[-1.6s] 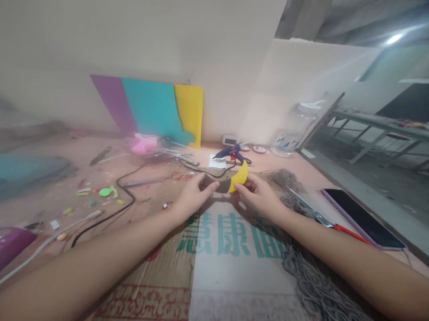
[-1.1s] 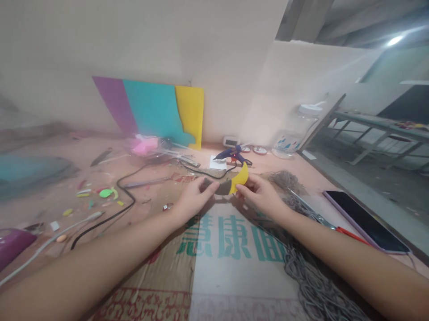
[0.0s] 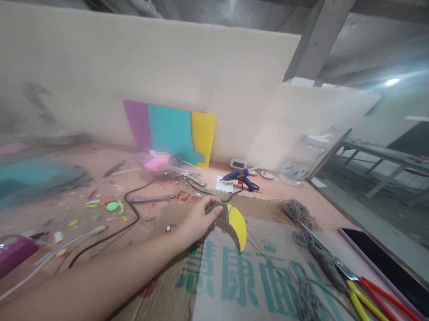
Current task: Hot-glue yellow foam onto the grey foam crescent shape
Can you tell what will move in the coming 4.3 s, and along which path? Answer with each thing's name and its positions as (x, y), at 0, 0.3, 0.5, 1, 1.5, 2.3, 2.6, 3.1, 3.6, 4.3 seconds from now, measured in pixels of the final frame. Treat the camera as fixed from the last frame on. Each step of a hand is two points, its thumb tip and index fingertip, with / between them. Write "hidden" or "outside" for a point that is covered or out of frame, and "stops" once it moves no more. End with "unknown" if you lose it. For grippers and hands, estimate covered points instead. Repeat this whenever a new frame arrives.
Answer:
yellow and grey foam crescent: (232, 218) (231, 216) (231, 215) (231, 216) (230, 218) (230, 218) (232, 228) (232, 223) (232, 209) (231, 209)
grey yarn strand: (263, 254) (263, 254) (263, 254) (263, 254) (263, 254) (240, 212) (246, 214) (246, 238) (245, 241) (245, 241)
left hand: (224, 207)/(221, 205) (223, 206)/(221, 205) (224, 207)/(221, 205) (222, 207)/(223, 203) (223, 208)/(224, 204) (225, 208)/(218, 218) (230, 219)/(222, 229) (227, 214)/(222, 219) (224, 203)/(218, 211) (224, 203)/(219, 208)

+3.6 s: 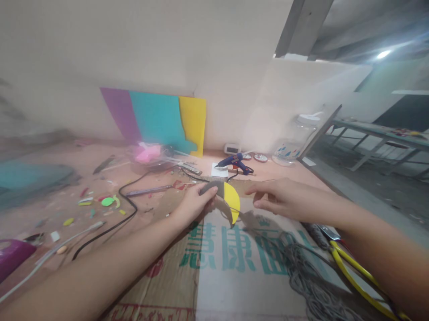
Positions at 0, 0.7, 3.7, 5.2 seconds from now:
blue hot glue gun: (233, 161) (233, 162) (256, 205) (259, 203)
right hand: (256, 205)/(245, 203) (233, 172)/(237, 170) (245, 211)/(255, 211) (247, 210)/(256, 209)

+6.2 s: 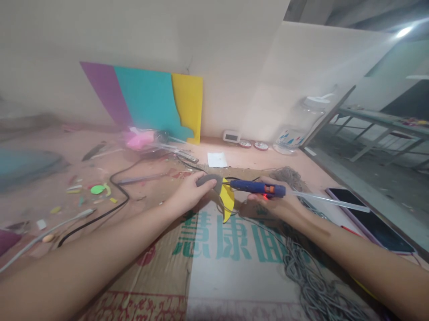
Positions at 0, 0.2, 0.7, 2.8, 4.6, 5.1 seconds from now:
blue hot glue gun: (259, 188) (260, 187) (261, 186) (233, 150) stops
right hand: (249, 194)/(254, 193) (249, 193)/(256, 193) (250, 191)/(260, 194) (231, 157)/(230, 158) unknown

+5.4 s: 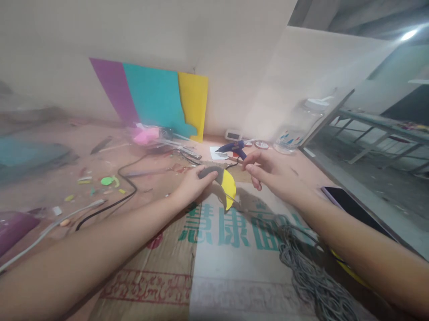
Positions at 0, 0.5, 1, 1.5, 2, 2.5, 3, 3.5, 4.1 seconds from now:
yellow and grey foam crescent: (226, 181) (223, 177) (227, 188) (230, 194) (231, 197) (231, 199) (232, 201) (232, 191) (232, 191)
grey yarn strand: (242, 210) (235, 192) (236, 187) (237, 186) (236, 187) (236, 188) (237, 192) (239, 184) (238, 185)
right hand: (246, 167)/(243, 166) (234, 196)/(229, 190) (238, 185)/(240, 187) (237, 185)/(237, 187) (237, 185)/(238, 187) (235, 188)/(232, 189) (235, 190)/(232, 192) (237, 180)/(241, 187) (235, 183)/(238, 189)

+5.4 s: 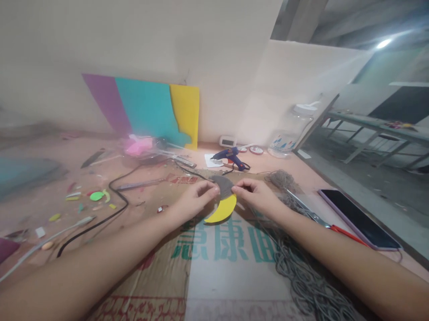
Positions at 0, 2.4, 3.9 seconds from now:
grey yarn strand: (233, 189) (233, 203) (232, 200)
right hand: (231, 188)/(234, 194) (249, 200)/(259, 216) (228, 196)/(230, 199)

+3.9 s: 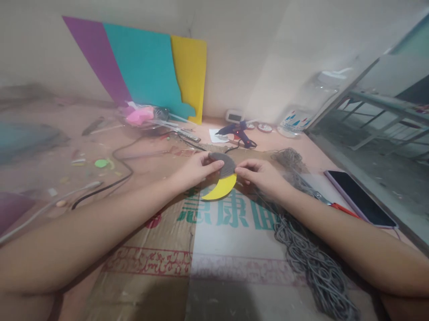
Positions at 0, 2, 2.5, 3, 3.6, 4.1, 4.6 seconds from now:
yellow and grey foam crescent: (228, 175) (232, 170) (232, 169) (236, 166) (231, 170) stops
grey yarn strand: (237, 174) (241, 167) (240, 165) (243, 164) (239, 168) (238, 169) (241, 165)
right hand: (235, 169)/(236, 173) (238, 163)/(241, 170) (239, 164)/(241, 171) (241, 161)/(243, 168) (237, 165)/(239, 171) (237, 165)/(239, 171) (239, 162)/(241, 168)

